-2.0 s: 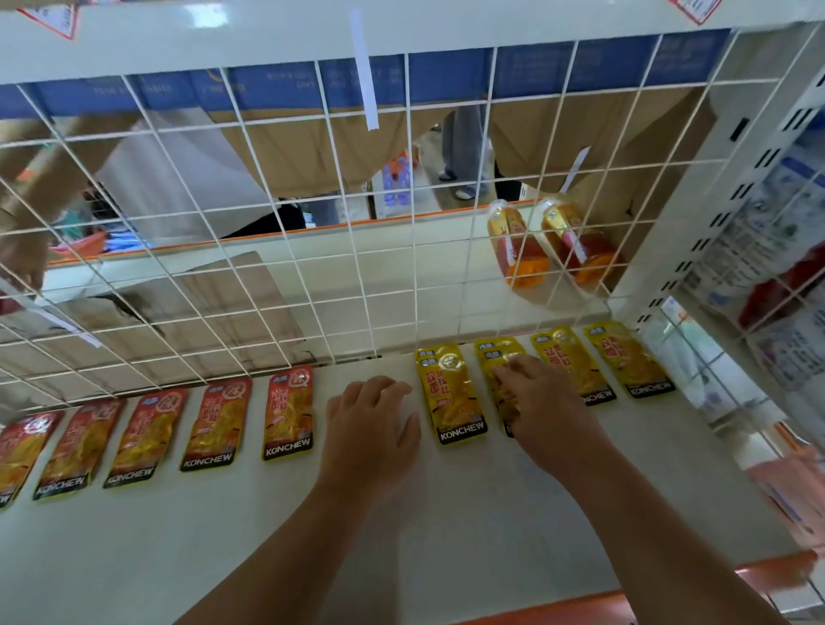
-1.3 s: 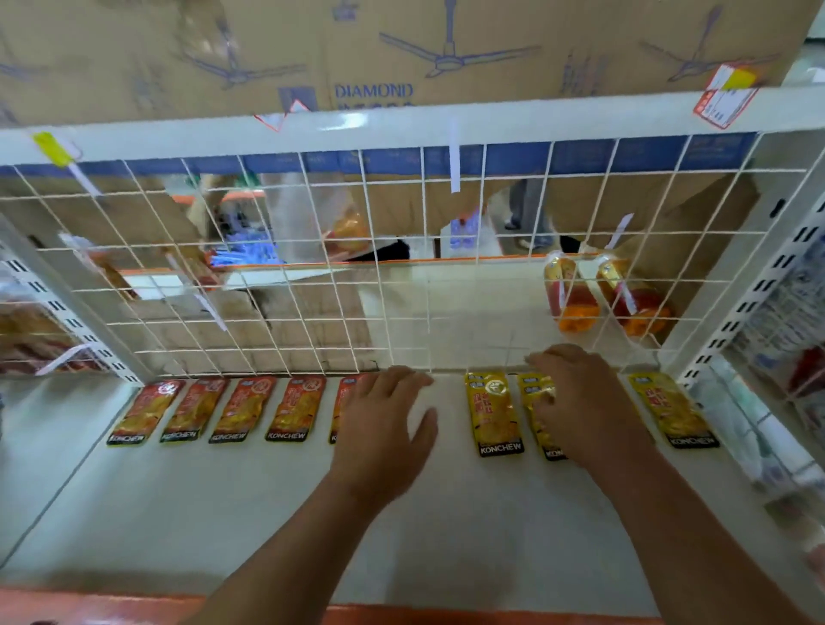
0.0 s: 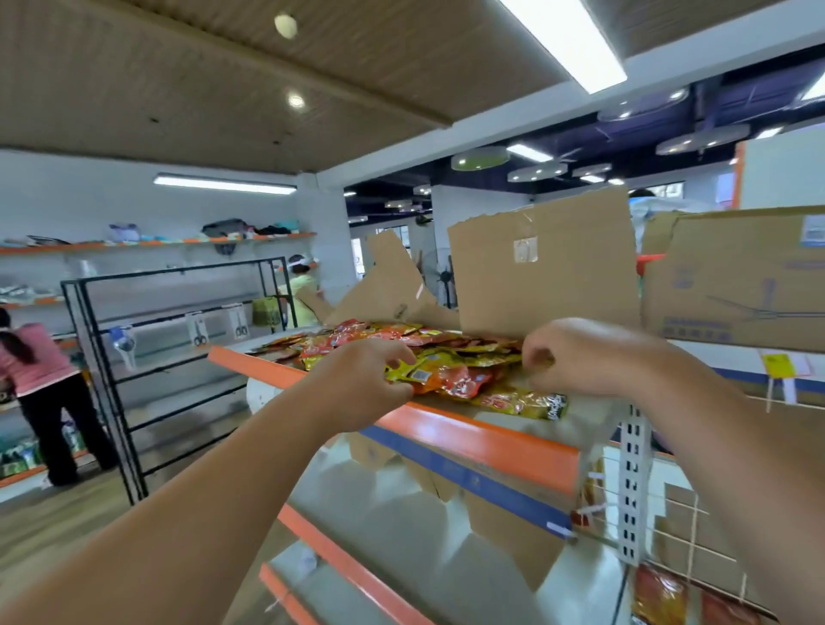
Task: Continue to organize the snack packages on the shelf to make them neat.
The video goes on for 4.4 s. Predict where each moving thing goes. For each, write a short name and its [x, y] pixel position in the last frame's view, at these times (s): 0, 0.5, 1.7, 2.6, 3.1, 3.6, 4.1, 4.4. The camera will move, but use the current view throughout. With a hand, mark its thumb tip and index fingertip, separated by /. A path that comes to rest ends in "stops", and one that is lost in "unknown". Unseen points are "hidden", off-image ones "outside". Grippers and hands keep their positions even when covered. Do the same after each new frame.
red Konchew snack packet: [451, 380] [457, 358] hidden [555, 334] outside outside outside outside
yellow Konchew snack packet: [518, 403] [531, 399] [478, 345] [696, 360] hidden hidden hidden outside
left hand: [413, 385]/[419, 361] [439, 356]/[434, 360] [461, 356]/[482, 338] [546, 359]/[568, 329] outside outside outside outside
right hand: [522, 383]/[528, 374] [531, 419]/[515, 376] [478, 357]/[477, 340] [702, 339]/[700, 340] unknown

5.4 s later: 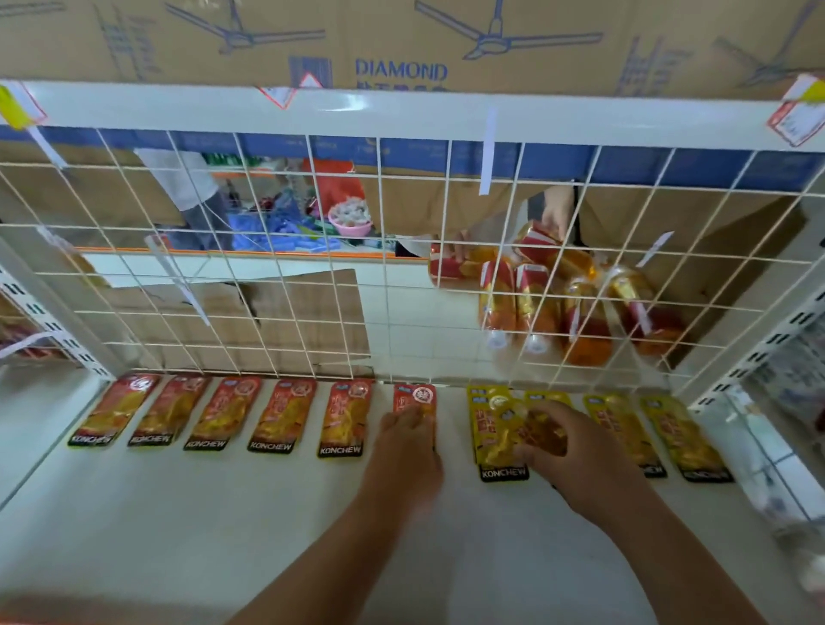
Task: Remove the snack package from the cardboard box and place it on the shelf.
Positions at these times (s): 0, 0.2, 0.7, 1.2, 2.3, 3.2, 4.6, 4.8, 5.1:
yellow Konchew snack packet: [535, 436] [546, 437] [626, 440] [632, 430] [639, 445] stops
yellow Konchew snack packet: [552, 402] [552, 402] [552, 402] [552, 402] [554, 429] stops
left hand: [423, 438]/[427, 405] [428, 444]/[430, 409] [518, 473]/[521, 437] [522, 477]/[524, 443] [519, 478]/[520, 450] [519, 480]/[522, 461] stops
right hand: [509, 446]/[523, 404] [519, 449]/[534, 413] [593, 449]/[629, 431] [601, 431]/[640, 428] [564, 464]/[539, 426] [569, 480]/[542, 429] [537, 453]/[554, 429] [538, 459]/[555, 432] [534, 450]/[554, 421]

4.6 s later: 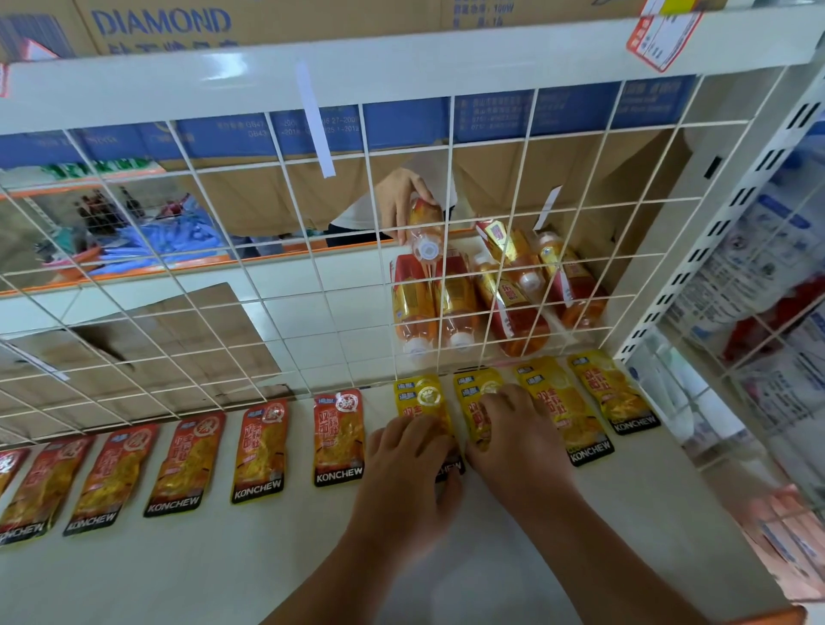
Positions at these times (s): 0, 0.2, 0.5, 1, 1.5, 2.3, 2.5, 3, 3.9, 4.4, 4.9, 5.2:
left hand: [453, 474]/[453, 457] [454, 474]/[452, 455] [452, 474]/[453, 454] [455, 474]/[450, 440] [319, 498]/[312, 428] unknown
right hand: [471, 441]/[485, 411] [473, 446]/[487, 413] [466, 439]/[484, 402] [488, 437]/[501, 397] [373, 476]/[378, 391] unknown

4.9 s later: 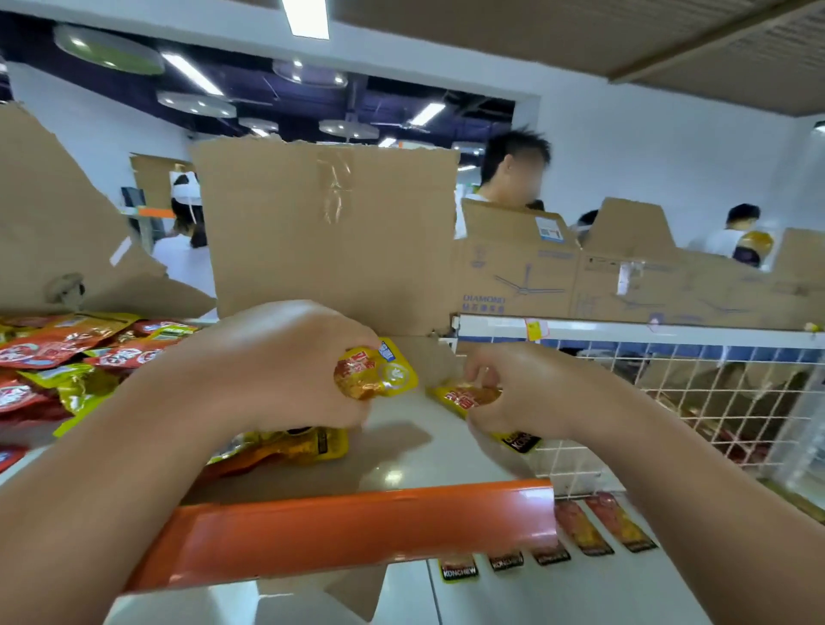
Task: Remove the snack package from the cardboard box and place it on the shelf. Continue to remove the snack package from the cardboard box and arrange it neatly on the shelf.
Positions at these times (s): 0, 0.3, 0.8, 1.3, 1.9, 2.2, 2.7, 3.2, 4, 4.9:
yellow Konchew snack packet: [784, 512] [784, 512] [784, 512] [784, 512] [784, 512] [784, 512] [784, 512] [777, 506] [771, 503] [771, 501]
yellow Konchew snack packet: [371, 372] [543, 375] [761, 481] [773, 514] outside [822, 551] stops
yellow Konchew snack packet: [480, 410] [640, 407] outside outside outside outside outside outside stops
left hand: [395, 430]/[401, 360] [553, 409]/[544, 356] [772, 510]/[757, 458] [798, 543]/[758, 505] outside outside/[809, 541] stops
right hand: [471, 414]/[465, 385] [623, 416]/[609, 379] outside outside outside outside [818, 516]/[813, 507] [796, 511]/[786, 497] [772, 504]/[773, 495] [764, 499]/[763, 488]

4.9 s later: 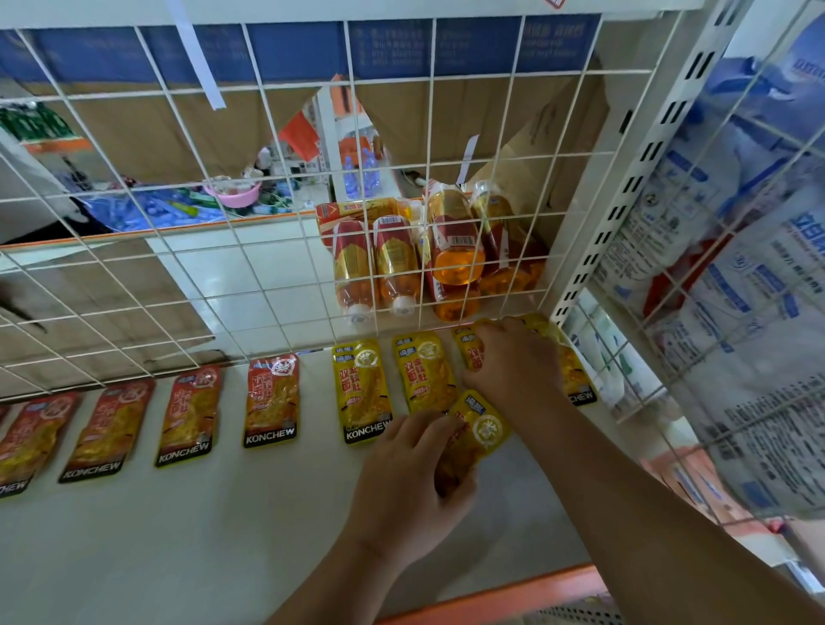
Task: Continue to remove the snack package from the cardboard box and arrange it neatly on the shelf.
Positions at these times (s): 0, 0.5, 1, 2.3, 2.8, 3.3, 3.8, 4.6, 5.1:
yellow Konchew snack packet: [476, 354] [491, 366] [491, 366] [491, 366] [485, 358] [494, 367] stops
yellow Konchew snack packet: [468, 439] [468, 442] [468, 443] [468, 441] [467, 440] [440, 476] [427, 498] [351, 392] [352, 395]
yellow Konchew snack packet: [565, 360] [538, 347] [541, 347] [528, 338] [557, 361] stops
left hand: [472, 472]/[459, 424] [472, 473]/[460, 424] [473, 475]/[461, 426] [474, 475]/[461, 423] [473, 474]/[461, 424] [456, 508]/[434, 452] [344, 521]/[354, 490] [296, 477]/[301, 449] [297, 478]/[301, 452]
right hand: [456, 355]/[479, 334] [524, 335]/[544, 325] [521, 349]/[534, 346] [496, 357]/[501, 335] [469, 374]/[483, 346] [460, 519]/[452, 489] [412, 537]/[440, 493] [330, 410]/[377, 367] [332, 413]/[379, 364]

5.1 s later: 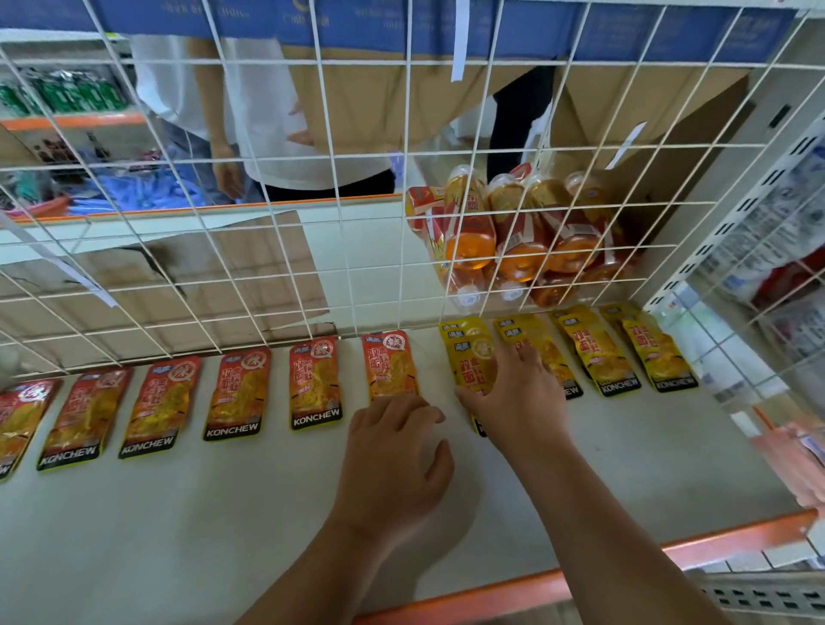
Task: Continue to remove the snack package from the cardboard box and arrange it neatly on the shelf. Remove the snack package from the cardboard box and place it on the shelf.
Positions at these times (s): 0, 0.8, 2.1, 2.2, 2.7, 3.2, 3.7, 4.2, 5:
yellow Konchew snack packet: [473, 370] [487, 385] hidden hidden hidden hidden hidden hidden hidden
right hand: [457, 385]/[496, 342] [485, 370]/[503, 360] unknown

